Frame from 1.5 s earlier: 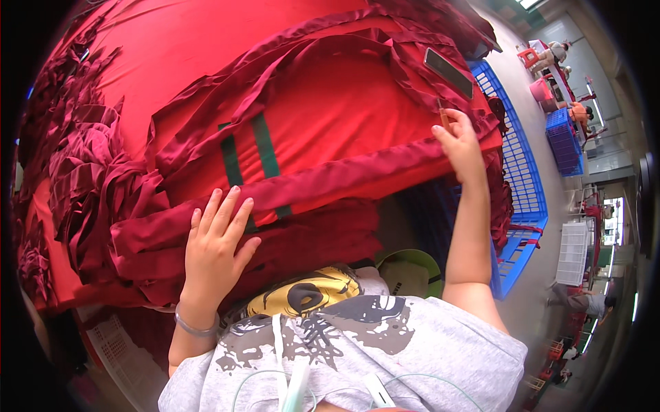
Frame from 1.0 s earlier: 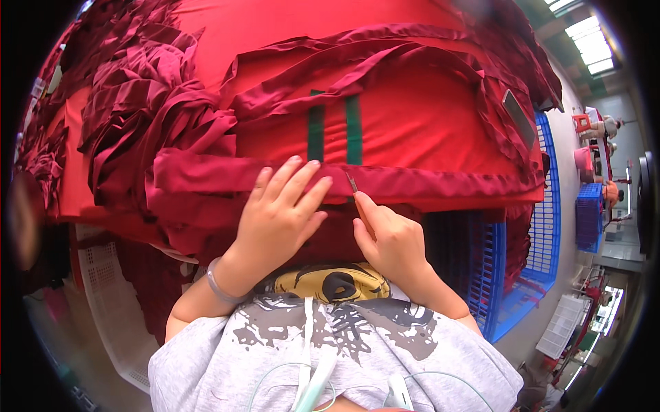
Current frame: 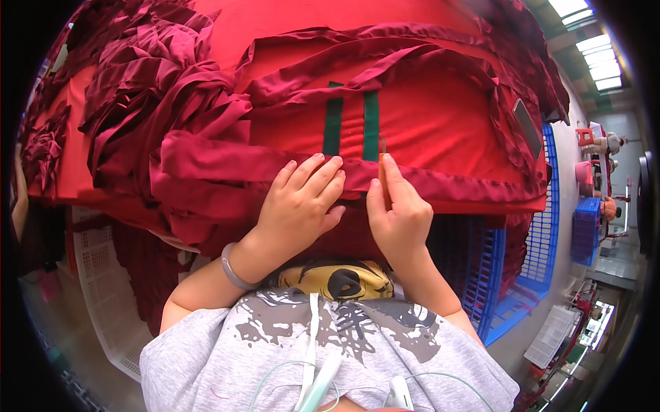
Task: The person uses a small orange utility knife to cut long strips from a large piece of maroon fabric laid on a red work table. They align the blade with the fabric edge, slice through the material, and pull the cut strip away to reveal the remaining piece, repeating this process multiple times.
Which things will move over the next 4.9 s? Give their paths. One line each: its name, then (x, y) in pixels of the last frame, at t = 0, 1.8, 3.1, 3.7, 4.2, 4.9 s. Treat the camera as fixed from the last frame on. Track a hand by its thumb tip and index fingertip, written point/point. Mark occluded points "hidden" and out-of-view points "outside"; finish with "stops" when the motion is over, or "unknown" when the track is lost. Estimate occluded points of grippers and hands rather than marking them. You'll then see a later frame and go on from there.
small orange utility knife: (383, 165) (417, 171) (427, 211) (428, 190) (499, 157) hidden
maroon satin strip: (356, 175) (342, 207) hidden hidden hidden hidden
maroon satin strip: (376, 69) (376, 69) (365, 88) (375, 166) (352, 185) (365, 196)
left hand: (338, 208)/(341, 175) (268, 195)/(256, 202) (302, 117)/(306, 102) (322, 224)/(326, 216) (189, 264)/(194, 242) (206, 212)/(193, 194)
right hand: (371, 187)/(378, 160) (404, 173)/(413, 177) (404, 198)/(420, 214) (433, 164)/(394, 162) (489, 143)/(475, 154) (557, 188)/(561, 182)

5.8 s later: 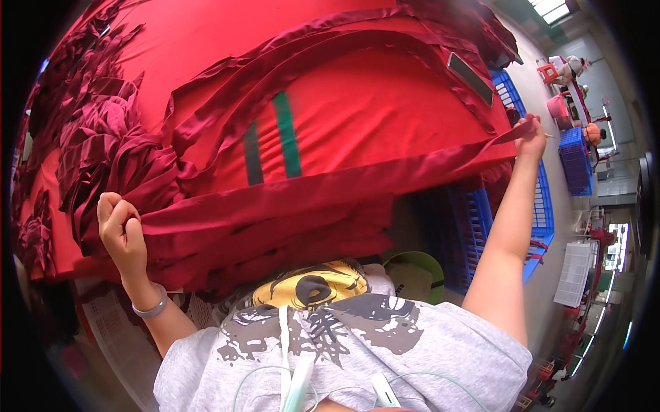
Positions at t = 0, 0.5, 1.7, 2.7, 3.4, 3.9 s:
small orange utility knife: hidden (508, 137) (478, 123) (297, 185) stops
maroon satin strip: (320, 188) (327, 194) (330, 179) (288, 188) (296, 185) (299, 183)
left hand: (133, 216)/(131, 223) (223, 222)/(216, 206) (262, 218)/(265, 191) (280, 219)/(279, 186) (276, 217)/(277, 187) (276, 219)/(286, 189)
right hand: (534, 119)/(535, 115) (497, 129)/(501, 141) (470, 119)/(477, 115) (309, 214)/(301, 189) (302, 212)/(293, 190) (309, 210)/(300, 187)

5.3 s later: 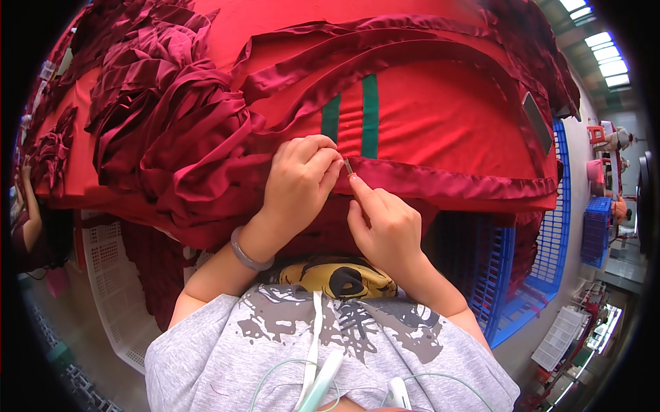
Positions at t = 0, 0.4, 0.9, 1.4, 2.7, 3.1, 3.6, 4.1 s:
small orange utility knife: (350, 171) (431, 152) (498, 181) (479, 206) hidden hidden hidden (366, 176)
maroon satin strip: (366, 173) (365, 175) (200, 199) hidden hidden hidden hidden hidden
maroon satin strip: (361, 67) (361, 67) (361, 67) (370, 74) (378, 151) (387, 171) (396, 173) (374, 174)
left hand: (337, 163)/(333, 158) (334, 166)/(334, 158) (96, 192)/(87, 151) (301, 134)/(306, 119) (215, 177)/(226, 167) (286, 167)/(305, 152) (282, 179)/(293, 165) (335, 209)/(345, 170)
right hand: (355, 204)/(353, 179) (417, 164)/(440, 135) (488, 183)/(493, 175) (461, 182)/(452, 213) (559, 176)/(557, 177) (563, 198)/(564, 199) (541, 179)/(545, 181) (366, 206)/(371, 173)

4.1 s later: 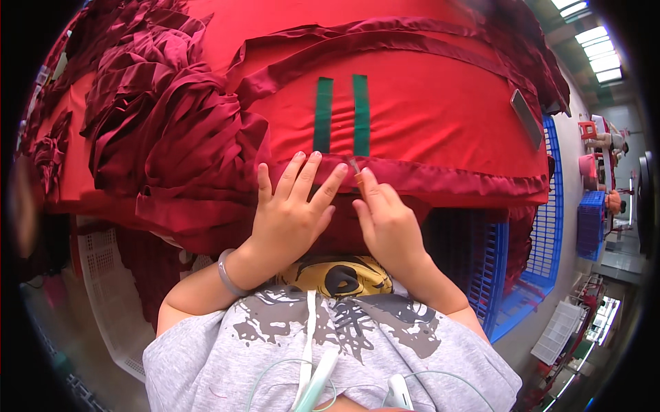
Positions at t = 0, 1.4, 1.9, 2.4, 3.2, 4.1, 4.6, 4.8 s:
small orange utility knife: (358, 175) (348, 166) (344, 164) (360, 161) (359, 176) (399, 150) (461, 162) (473, 162)
maroon satin strip: (366, 173) (365, 172) (363, 171) (350, 171) (347, 175) (354, 175) (352, 194) (370, 195)
left hand: (329, 208)/(338, 169) (332, 204)/(332, 173) (329, 202)/(333, 174) (329, 203)/(338, 180) (329, 161)/(327, 158) (323, 169)/(321, 161) (255, 172)/(256, 152) (314, 220)/(328, 196)
right hand: (359, 204)/(363, 171) (352, 191)/(356, 170) (349, 191)/(351, 169) (359, 187)/(363, 164) (358, 195)/(361, 173) (392, 157)/(404, 134) (454, 165)/(461, 147) (474, 169)/(471, 156)

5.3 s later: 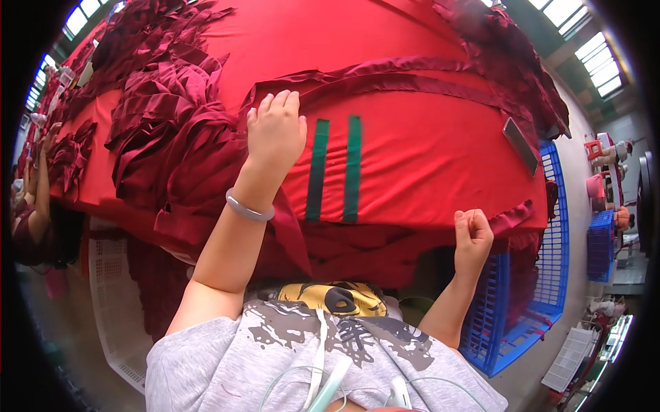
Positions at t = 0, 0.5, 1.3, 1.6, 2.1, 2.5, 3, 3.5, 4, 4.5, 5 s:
small orange utility knife: hidden hidden (410, 234) (562, 224) hidden hidden hidden (349, 193) (353, 194) (342, 196) (371, 176)
maroon satin strip: (351, 87) (367, 82) (386, 205) (386, 219) (376, 190) (386, 196) (393, 196) (380, 196) (370, 197) (364, 194) (357, 193)
left hand: (300, 112)/(294, 94) (308, 108)/(302, 108) (292, 253)/(287, 240) (233, 223)/(233, 210) (269, 165)/(257, 162) (253, 168)/(253, 167) (314, 203)/(318, 178) (319, 214)/(315, 191) (339, 221)/(341, 192) (332, 217)/(330, 191) (330, 215)/(332, 192)
right hand: (458, 209)/(467, 232) (447, 214)/(456, 238) (394, 221)/(388, 179) (557, 197)/(553, 182) (548, 215)/(553, 215) (555, 197)/(553, 197) (504, 173)/(516, 156) (358, 220)/(358, 195) (357, 222)/(359, 199) (347, 227)/(347, 202) (362, 193)/(370, 169)

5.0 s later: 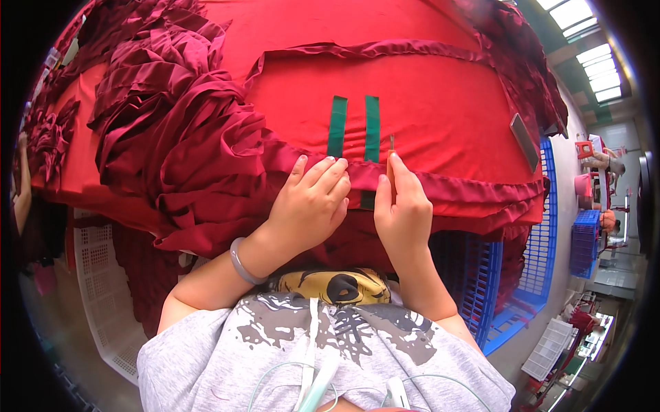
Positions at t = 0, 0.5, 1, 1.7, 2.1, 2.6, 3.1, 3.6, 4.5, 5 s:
small orange utility knife: (391, 163) (388, 169) (377, 167) (355, 158) (454, 158) (461, 163) (468, 169) (476, 176) hidden hidden
maroon satin strip: (366, 176) (370, 177) (367, 178) (356, 180) (369, 202) (359, 219) (356, 240) hidden hidden hidden
maroon satin strip: (373, 48) (373, 48) (373, 48) (373, 48) (373, 48) (373, 48) (378, 44) (388, 201) (372, 188) (383, 192)
left hand: (342, 200)/(345, 175) (343, 202)/(352, 178) (342, 203)/(356, 180) (343, 202)/(348, 175) (297, 188)/(290, 188) (299, 50)/(289, 36) (353, 46)/(344, 44) (344, 252)/(342, 240) (288, 162)/(277, 157) (315, 198)/(325, 175)
right hand: (380, 179)/(390, 155) (379, 191)/(385, 167) (379, 192)/(380, 170) (368, 169)/(368, 157) (444, 157)/(444, 158) (510, 208)/(509, 205) (491, 221)/(488, 246) (480, 164)/(452, 137) (545, 208)/(549, 213) (521, 192)/(523, 192)

